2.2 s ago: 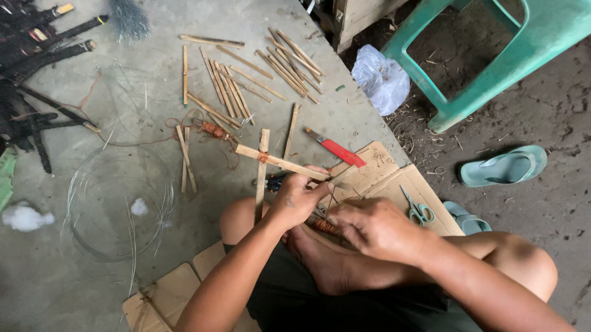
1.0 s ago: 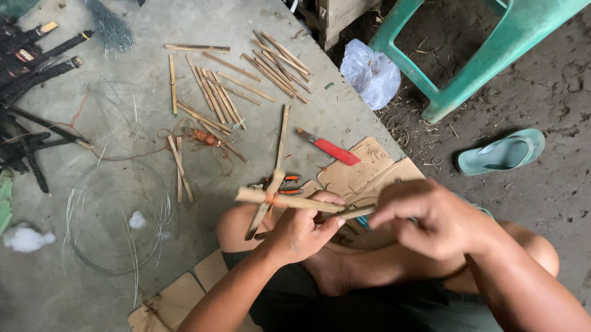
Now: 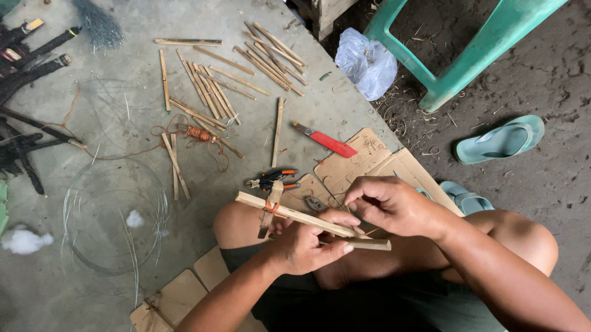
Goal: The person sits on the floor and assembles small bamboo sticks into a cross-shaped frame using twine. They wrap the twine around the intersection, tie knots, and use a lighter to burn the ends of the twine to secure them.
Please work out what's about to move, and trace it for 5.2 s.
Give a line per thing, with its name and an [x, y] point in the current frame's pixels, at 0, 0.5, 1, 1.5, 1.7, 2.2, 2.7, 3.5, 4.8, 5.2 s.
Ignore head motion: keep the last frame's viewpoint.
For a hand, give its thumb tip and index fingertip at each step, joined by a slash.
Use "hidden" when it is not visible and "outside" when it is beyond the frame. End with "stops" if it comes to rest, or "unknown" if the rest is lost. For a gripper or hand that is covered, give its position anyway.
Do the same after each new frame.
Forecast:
bamboo stick frame: [297, 217] [305, 201] [290, 194] [271, 171] [286, 186] [270, 171] [276, 176] [280, 173] [269, 169] [283, 186]
short piece of orange twine: [351, 214] [352, 207] [350, 188] [325, 201] [343, 183] [320, 187] [323, 195] [328, 186] [312, 187] [340, 179]
left hand: [347, 246]/[354, 223] [351, 237]/[351, 212] [337, 218]/[338, 204] [318, 188]/[316, 176] [334, 204]/[332, 192] [314, 184]/[310, 175] [317, 189]/[315, 179] [326, 188]/[328, 178] [307, 172]/[303, 163] [329, 205]/[326, 193]
right hand: [357, 206]/[351, 203] [357, 193]/[352, 193] [372, 179]/[362, 174] [353, 236]/[345, 231] [364, 168]/[359, 168] [329, 201]/[325, 202] [324, 214]/[317, 208] [333, 189]/[332, 187] [319, 212]/[318, 211] [349, 159]/[351, 162]

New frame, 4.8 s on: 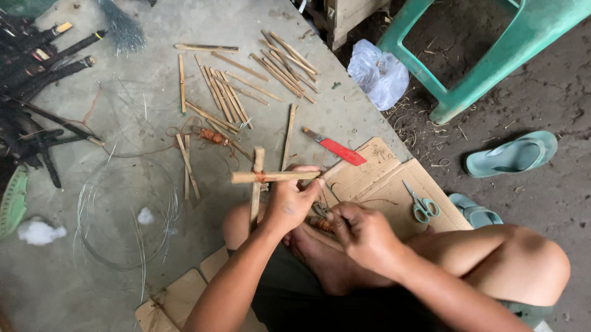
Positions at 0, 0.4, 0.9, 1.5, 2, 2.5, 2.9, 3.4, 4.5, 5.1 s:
bamboo stick frame: [284, 176] [297, 193] [288, 194] [291, 194] [296, 203] [291, 188] [309, 199] [292, 179] [331, 193] [346, 211]
short piece of orange twine: [325, 196] [353, 188] [336, 197] [338, 202] [346, 204] [339, 200] [358, 209] [330, 210] [339, 229] [329, 243]
left hand: [321, 181]/[317, 171] [341, 214]/[339, 202] [334, 205]/[333, 191] [332, 212]/[331, 201] [343, 222]/[344, 210] [333, 199]/[330, 189] [353, 230]/[355, 219] [330, 204]/[326, 195] [332, 230]/[326, 221] [336, 253]/[340, 244]
right hand: [332, 220]/[331, 219] [363, 169]/[364, 172] [339, 201]/[340, 196] [364, 208]/[359, 207] [350, 194]/[349, 200] [347, 223]/[342, 216] [355, 199]/[354, 203] [335, 225]/[329, 224] [373, 242]/[358, 230] [366, 207]/[372, 201]

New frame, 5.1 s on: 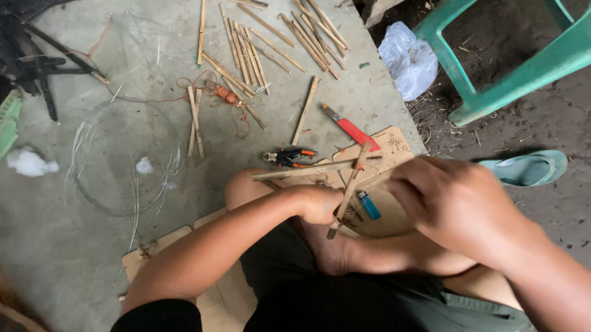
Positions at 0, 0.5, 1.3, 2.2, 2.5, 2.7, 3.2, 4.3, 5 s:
bamboo stick frame: [351, 187] [357, 211] [348, 181] [329, 163] [333, 171] [346, 184] [350, 176] [384, 161] [379, 151]
short piece of orange twine: [344, 219] [352, 228] [352, 213] [352, 207] [349, 225] [346, 231] [335, 211] [364, 194] [355, 181]
left hand: [333, 227]/[337, 219] [346, 246]/[349, 237] [344, 224]/[352, 200] [339, 206]/[340, 186] [335, 214]/[336, 198] [334, 231]/[340, 217] [325, 214]/[319, 207] [350, 190]/[354, 182] [343, 179]/[351, 162]
right hand: [392, 188]/[398, 183] [377, 194]/[357, 182] [365, 204]/[357, 198] [375, 212]/[370, 212] [371, 253]/[370, 253] [352, 237]/[354, 235] [338, 225]/[337, 211] [356, 191]/[354, 192] [366, 198]/[363, 188]

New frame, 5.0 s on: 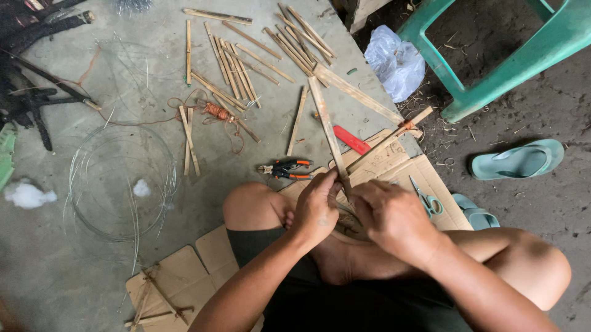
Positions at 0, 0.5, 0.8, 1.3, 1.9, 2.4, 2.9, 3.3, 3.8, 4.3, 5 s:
bamboo stick frame: [369, 155] [372, 169] [359, 154] [356, 143] [337, 130] [355, 151] [331, 123] [342, 133] [357, 169] [351, 166] [340, 151]
short piece of orange twine: [347, 187] [349, 190] [355, 196] [348, 190] [329, 169] [336, 181] [318, 176] [322, 179] [345, 192] [341, 189] [343, 194]
left hand: [337, 186]/[343, 169] [341, 195]/[345, 184] [345, 203]/[351, 189] [340, 200]/[347, 182] [310, 176]/[317, 171] [324, 188]/[330, 180] [310, 169]/[317, 166] [318, 177]/[316, 160] [331, 199]/[338, 184] [332, 197]/[332, 180] [339, 206]/[340, 190]
right hand: [359, 203]/[356, 194] [375, 186]/[370, 182] [371, 188]/[368, 184] [346, 167]/[348, 166] [366, 176]/[362, 169] [356, 181]/[350, 176] [331, 195]/[325, 196] [330, 213]/[324, 205] [384, 182]/[372, 166] [369, 166]/[368, 158] [359, 171]/[354, 165]

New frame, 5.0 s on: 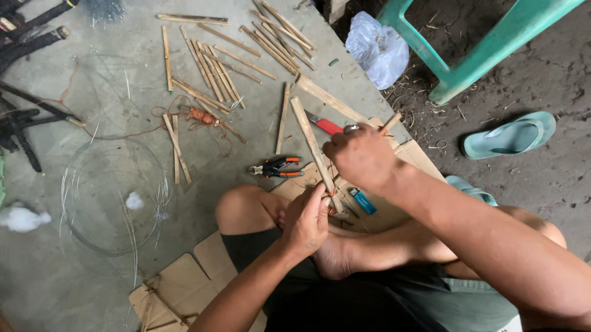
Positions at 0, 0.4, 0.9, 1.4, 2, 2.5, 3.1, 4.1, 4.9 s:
bamboo stick frame: [323, 143] [331, 139] [319, 118] [306, 105] [323, 123] [325, 124] [323, 123] [343, 139] [390, 154]
short piece of orange twine: [331, 186] [337, 185] [309, 161] [299, 169] [303, 162] [320, 174] [307, 172] [320, 180] [318, 177]
left hand: [327, 199]/[327, 182] [331, 195]/[335, 178] [297, 165]/[303, 159] [290, 157]/[294, 148] [299, 173]/[306, 164] [296, 181]/[302, 173] [301, 169]/[301, 153] [312, 183]/[310, 157] [317, 200]/[324, 189]
right hand: [345, 161]/[340, 156] [332, 159]/[331, 157] [344, 180]/[339, 174] [316, 202]/[309, 191] [310, 185]/[309, 165] [326, 182]/[326, 171] [317, 203]/[318, 195] [329, 211]/[323, 198] [342, 176]/[344, 174]

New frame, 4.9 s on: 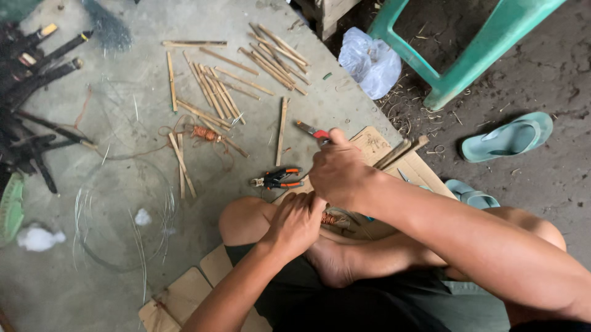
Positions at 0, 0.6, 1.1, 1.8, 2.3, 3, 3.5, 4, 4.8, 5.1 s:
bamboo stick frame: [383, 163] [290, 129] [306, 141] [257, 201] [252, 194] [265, 178] [258, 183] [272, 207] [271, 227] [275, 227]
short piece of orange twine: [314, 189] [285, 173] [309, 185] [265, 231] [260, 224] [269, 218] [265, 220] [261, 235] [265, 252] [267, 250]
left hand: [316, 211]/[321, 200] [280, 183]/[282, 176] [301, 196]/[312, 186] [271, 241]/[277, 240] [267, 238]/[270, 233] [262, 227]/[268, 215] [260, 231]/[264, 224] [259, 244]/[255, 233] [258, 256]/[262, 248] [257, 250]/[259, 244]
right hand: [337, 186]/[339, 185] [376, 174]/[365, 167] [322, 194]/[319, 177] [273, 234]/[266, 230] [275, 215]/[270, 215] [284, 213]/[281, 214] [280, 211]/[278, 214] [271, 234]/[268, 230] [268, 255]/[266, 253] [269, 252]/[265, 251]

